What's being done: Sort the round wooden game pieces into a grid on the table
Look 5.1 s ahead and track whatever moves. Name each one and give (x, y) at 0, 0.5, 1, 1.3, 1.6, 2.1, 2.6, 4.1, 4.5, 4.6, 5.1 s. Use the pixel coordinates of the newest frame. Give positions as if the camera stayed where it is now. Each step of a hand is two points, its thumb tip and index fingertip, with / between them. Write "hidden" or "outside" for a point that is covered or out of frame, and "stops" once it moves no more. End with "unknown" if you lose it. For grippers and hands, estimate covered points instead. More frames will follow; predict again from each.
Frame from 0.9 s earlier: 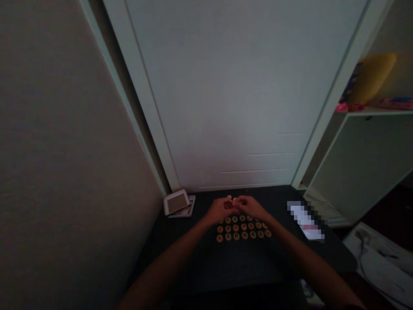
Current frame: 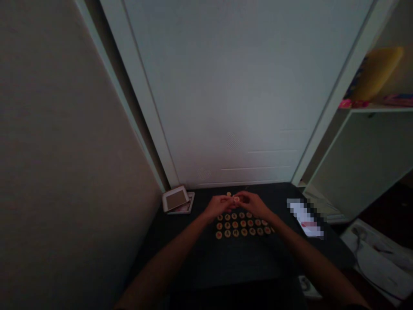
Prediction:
round wooden game piece: (237, 200) (246, 193) (240, 201) (238, 200) (238, 200) (238, 200) (238, 199) (237, 200) (213, 214) (212, 217) (210, 221)
left hand: (236, 199)/(235, 201) (239, 197)/(240, 200) (240, 198)/(240, 200) (239, 199)/(240, 202) (240, 199)/(241, 203) (242, 201)/(244, 204) (240, 198)/(243, 204) (238, 201)/(237, 199) (217, 214)/(216, 213) (216, 217)/(215, 217) (212, 221)/(212, 221)
right hand: (237, 203)/(235, 197) (247, 196)/(242, 191) (242, 202)/(242, 201) (241, 202)/(241, 201) (241, 201)/(242, 199) (241, 203)/(238, 200) (240, 203)/(235, 197) (239, 204)/(237, 199) (243, 199)/(241, 200) stops

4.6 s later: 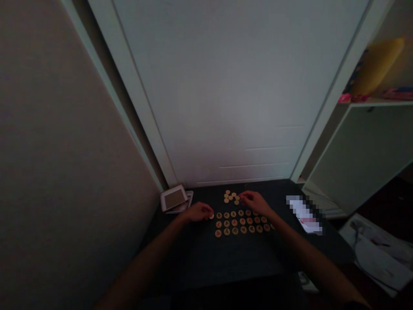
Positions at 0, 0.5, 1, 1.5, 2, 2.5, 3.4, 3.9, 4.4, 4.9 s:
round wooden game piece: (237, 202) (237, 202) (237, 202) (237, 202) (237, 202) (234, 202) (224, 204) (226, 203) (226, 192) (226, 182)
left hand: (215, 216)/(214, 215) (211, 220)/(211, 219) (212, 223)/(212, 222) (213, 216)/(212, 215) (213, 215)/(211, 217) (213, 205)/(212, 206) (227, 203)/(228, 207) (228, 202)/(231, 204) (234, 193)/(236, 198) (234, 182)/(235, 185)
right hand: (241, 197)/(239, 198) (241, 197)/(240, 198) (242, 196)/(241, 198) (244, 196)/(243, 198) (239, 201)/(240, 201) (235, 203)/(236, 200) (226, 209)/(223, 199) (228, 205)/(228, 204) (236, 195)/(233, 194) (233, 186)/(231, 181)

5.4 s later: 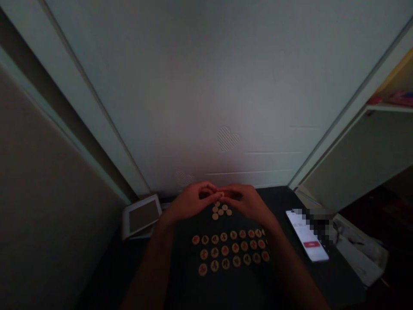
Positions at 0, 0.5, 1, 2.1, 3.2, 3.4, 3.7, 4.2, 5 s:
round wooden game piece: (221, 195) (220, 190) (220, 183) (220, 181) (221, 181) (222, 182) (222, 184) (225, 187) (225, 238)
left hand: (221, 196)/(221, 195) (220, 195)/(220, 188) (221, 188)/(221, 182) (220, 184)/(219, 183) (219, 185)/(219, 183) (220, 186)/(219, 184) (223, 189)/(221, 185) (227, 193)/(226, 184) (226, 247)/(226, 229)
right hand: (222, 201)/(218, 191) (223, 196)/(218, 187) (223, 189)/(219, 181) (223, 190)/(219, 180) (224, 189)/(218, 176) (224, 188)/(219, 177) (225, 187)/(222, 182) (231, 186)/(226, 182) (243, 238)/(235, 229)

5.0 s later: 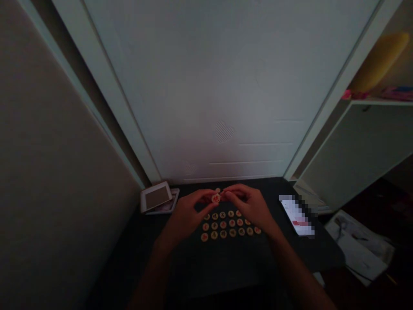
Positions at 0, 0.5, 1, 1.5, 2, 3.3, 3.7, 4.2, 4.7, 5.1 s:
round wooden game piece: (216, 198) (192, 229) (191, 234) (193, 229) (193, 230) (195, 229) stops
left hand: (217, 205)/(218, 195) (193, 235)/(194, 226) (192, 240)/(192, 232) (193, 236)/(194, 228) stops
right hand: (228, 196)/(224, 193) (260, 222)/(255, 224) (256, 250)/(253, 252) (255, 249)/(251, 252) (254, 248)/(251, 251) (251, 243)/(249, 247) (238, 204)/(235, 206) (227, 198)/(226, 193) (229, 198)/(227, 195) (231, 198)/(230, 192)

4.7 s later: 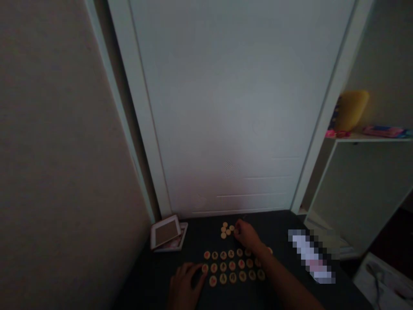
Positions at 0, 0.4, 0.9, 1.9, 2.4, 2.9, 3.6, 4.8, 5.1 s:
round wooden game piece: (236, 231) (240, 228) (244, 274) (234, 290) (235, 303) (235, 294) (238, 297) stops
left hand: (205, 273)/(204, 267) (205, 273)/(203, 266) (217, 290)/(218, 285) (235, 295)/(235, 286) (234, 294)/(236, 294) (235, 300)/(235, 285) (238, 308)/(239, 296) (236, 300)/(236, 294) (236, 295)/(234, 294)
right hand: (238, 232)/(237, 229) (241, 231)/(240, 225) (244, 281)/(241, 271) (239, 300)/(233, 287) (235, 309)/(232, 293) (238, 303)/(233, 286) (237, 302)/(235, 294) (237, 308)/(233, 295) outside/(233, 295)

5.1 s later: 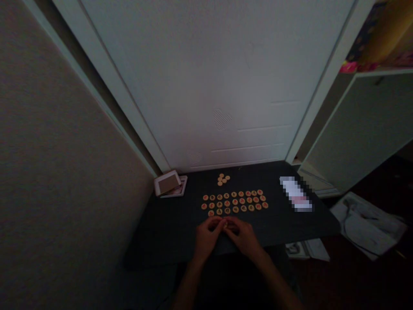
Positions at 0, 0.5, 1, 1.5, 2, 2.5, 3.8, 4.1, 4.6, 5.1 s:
round wooden game piece: (225, 223) (215, 220) (200, 213) stops
left hand: (225, 221)/(224, 221) (218, 220)/(216, 218) (201, 213)/(200, 211) (201, 214)/(200, 214) (203, 214)/(198, 215) (201, 212)/(199, 215) (204, 186)/(204, 184) (219, 185)/(218, 180) (219, 186)/(219, 183) (215, 181)/(214, 182)
right hand: (224, 231)/(222, 221) (225, 232)/(223, 223) (225, 228)/(223, 224) (226, 228)/(223, 225) (225, 229)/(224, 225) (226, 228)/(224, 225) (228, 180)/(225, 177) (229, 178)/(225, 176) (228, 181)/(223, 179) (230, 177)/(230, 176)

